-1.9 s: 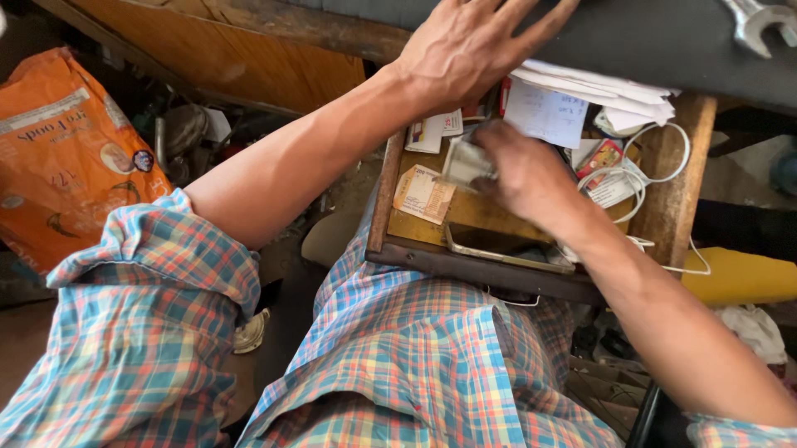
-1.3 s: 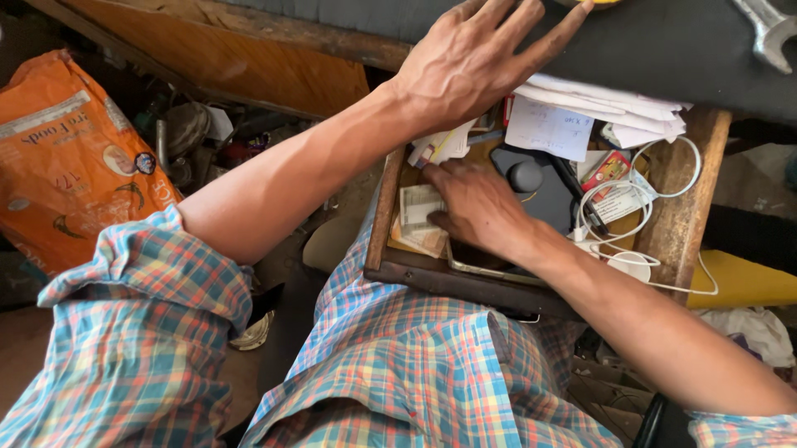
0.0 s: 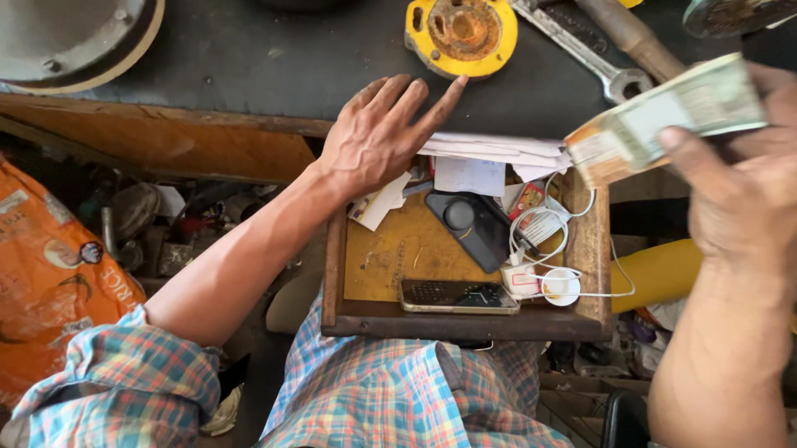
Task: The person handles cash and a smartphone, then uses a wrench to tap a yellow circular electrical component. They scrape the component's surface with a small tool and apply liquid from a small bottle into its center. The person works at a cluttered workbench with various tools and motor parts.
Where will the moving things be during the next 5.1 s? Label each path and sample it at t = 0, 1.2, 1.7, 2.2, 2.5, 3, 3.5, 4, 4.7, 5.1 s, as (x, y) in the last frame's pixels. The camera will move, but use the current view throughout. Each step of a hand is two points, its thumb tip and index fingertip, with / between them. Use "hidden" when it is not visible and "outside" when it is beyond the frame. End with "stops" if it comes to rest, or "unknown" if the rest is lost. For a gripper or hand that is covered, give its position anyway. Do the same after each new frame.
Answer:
folded green and orange banknotes: (664, 119) (723, 137) (714, 138) (697, 143) (674, 149) (733, 127) outside (706, 161) (668, 166) (669, 170)
left hand: (417, 130)/(462, 77) (603, 166)/(618, 38) (670, 133)/outside (657, 129)/(673, 15) (626, 138)/(642, 52) (568, 149)/(581, 96) (427, 212)/(430, 174) (377, 213)/(383, 184) (454, 307)/(452, 250) (451, 301)/(444, 237)
right hand: (672, 138)/(720, 85) (718, 165)/(778, 124) (714, 167)/(747, 136) (702, 175)/(724, 145) (689, 174)/(698, 148) (750, 151)/(753, 135) outside (721, 177)/(745, 159) (680, 184)/(701, 165) (679, 184)/(699, 167)

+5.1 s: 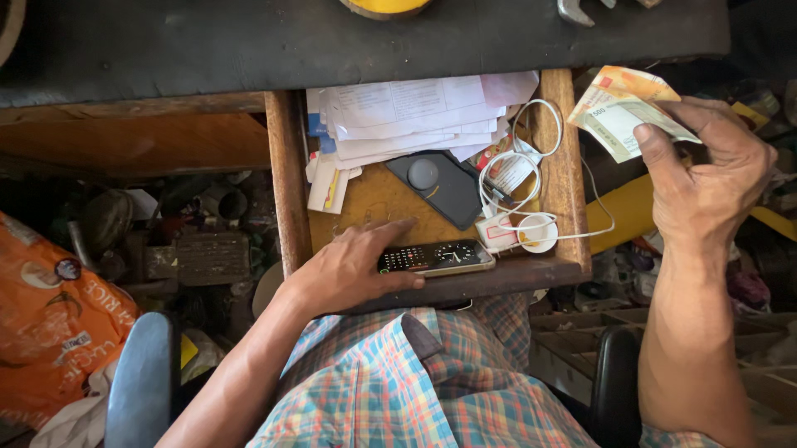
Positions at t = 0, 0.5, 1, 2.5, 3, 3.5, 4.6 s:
folded green and orange banknotes: (629, 112) (622, 115) (622, 113) (600, 121) (569, 135) (567, 135) (615, 128)
silver-edged smartphone with charging cable: (433, 258) (437, 255) (439, 249) (420, 235) (412, 254) stops
blue smartphone: (437, 185) (437, 185) (437, 185) (437, 185) (437, 185) (449, 194) (465, 204)
left hand: (420, 283)/(407, 216) (424, 266)/(406, 212) (426, 273)/(415, 211) (387, 239)/(436, 193) (399, 195)/(410, 185) (419, 197)/(424, 171) (421, 228)/(473, 160)
right hand: (639, 127)/(660, 104) (633, 131)/(652, 106) (631, 124)/(651, 107) (608, 130)/(623, 112) (580, 147)/(588, 132) (577, 147)/(586, 127) (624, 151)/(630, 126)

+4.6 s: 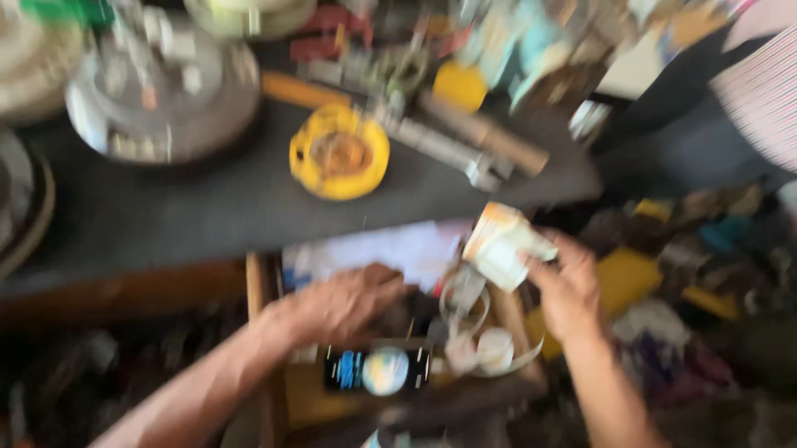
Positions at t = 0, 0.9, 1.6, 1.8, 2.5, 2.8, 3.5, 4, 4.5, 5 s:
folded green and orange banknotes: (504, 245) (467, 259) (321, 358) (312, 376) stops
blue smartphone: (408, 314) (316, 325) (167, 334) (163, 336) (163, 328) (181, 318) (278, 324) (333, 345) (410, 302) (364, 428)
left hand: (376, 339)/(411, 277) (309, 369)/(286, 279) (109, 364)/(92, 282) (103, 365)/(94, 282) (104, 353)/(97, 280) (124, 338)/(117, 271) (234, 337)/(231, 242) (301, 369)/(296, 266) outside/(286, 432) outside
right hand: (521, 258)/(520, 241) (488, 263)/(484, 248) (352, 334)/(344, 293) (346, 303)/(331, 277) (354, 295)/(339, 275) (346, 353)/(336, 337) (335, 394)/(343, 288) (361, 391)/(364, 302) (422, 309)/(411, 282) (396, 340)/(384, 317)

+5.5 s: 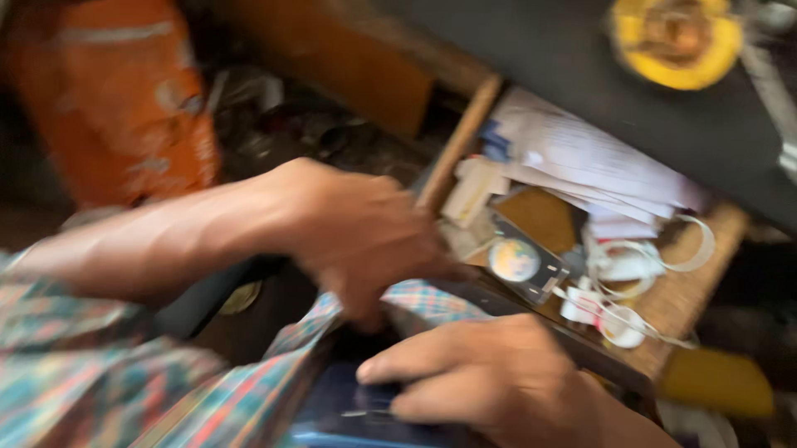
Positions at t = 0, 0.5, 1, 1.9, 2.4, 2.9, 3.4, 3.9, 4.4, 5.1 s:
wooden drawer: (573, 230) (573, 230) (591, 241) (613, 231) (615, 224) stops
large steel open-ended wrench: outside outside outside outside outside outside outside outside outside (724, 201)
yellow round component with rusty center: (675, 35) (675, 35) (675, 35) (675, 35) (675, 35) (675, 35) (675, 35) (675, 35) (684, 66) (679, 69)
left hand: (371, 332)/(478, 275) (421, 295)/(480, 194) (438, 292)/(471, 185) (468, 248)/(466, 133) (472, 244)/(473, 124) (474, 237)/(475, 121) (573, 176)/(622, 50) (676, 141)/outside (682, 134)/outside (669, 139)/outside
right hand: (443, 426)/(427, 390) (642, 415)/(717, 300) (642, 393)/(713, 328) (489, 230)/(467, 210) (707, 319)/(779, 276) (763, 290)/outside (713, 134)/(747, 100) outside (777, 219)/(794, 203) (694, 266)/(724, 243)

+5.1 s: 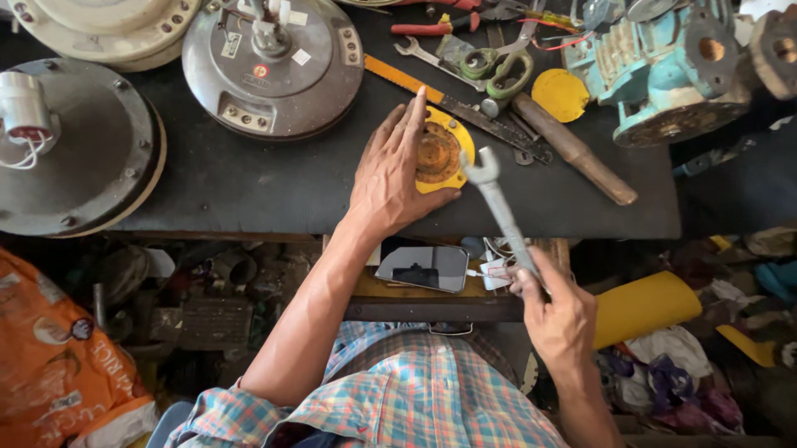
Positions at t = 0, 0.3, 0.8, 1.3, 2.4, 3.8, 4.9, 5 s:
large steel open-ended wrench: (508, 227) (514, 224) (505, 223) (504, 225) (524, 222) (548, 186) stops
left hand: (455, 197)/(417, 87) (454, 198)/(415, 88) (455, 198)/(415, 86) (455, 198)/(416, 86) (455, 200)/(417, 85) (346, 176)/(344, 145) (397, 188)/(340, 126) (399, 185)/(342, 122)
right hand: (521, 273)/(531, 247) (521, 271)/(528, 246) (517, 270)/(524, 244) (518, 272)/(526, 247) (532, 264)/(535, 241) (390, 172)/(393, 164) (404, 174)/(393, 162) (407, 169)/(394, 161)

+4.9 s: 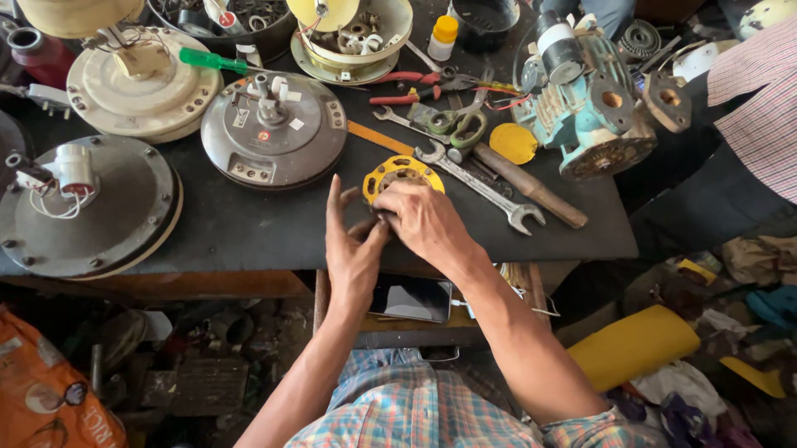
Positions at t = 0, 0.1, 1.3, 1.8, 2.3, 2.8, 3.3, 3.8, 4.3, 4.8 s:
left hand: (383, 227)/(333, 179) (385, 224)/(335, 176) (382, 225)/(361, 166) (381, 225)/(354, 174) (389, 178)/(378, 130) stops
right hand: (389, 215)/(379, 205) (391, 211)/(379, 204) (407, 201)/(402, 185) (462, 192)/(461, 180) (423, 172)/(425, 162) (429, 173)/(428, 156) (430, 174)/(427, 155) (429, 174)/(424, 154) (434, 172)/(422, 155) (433, 169)/(425, 157)

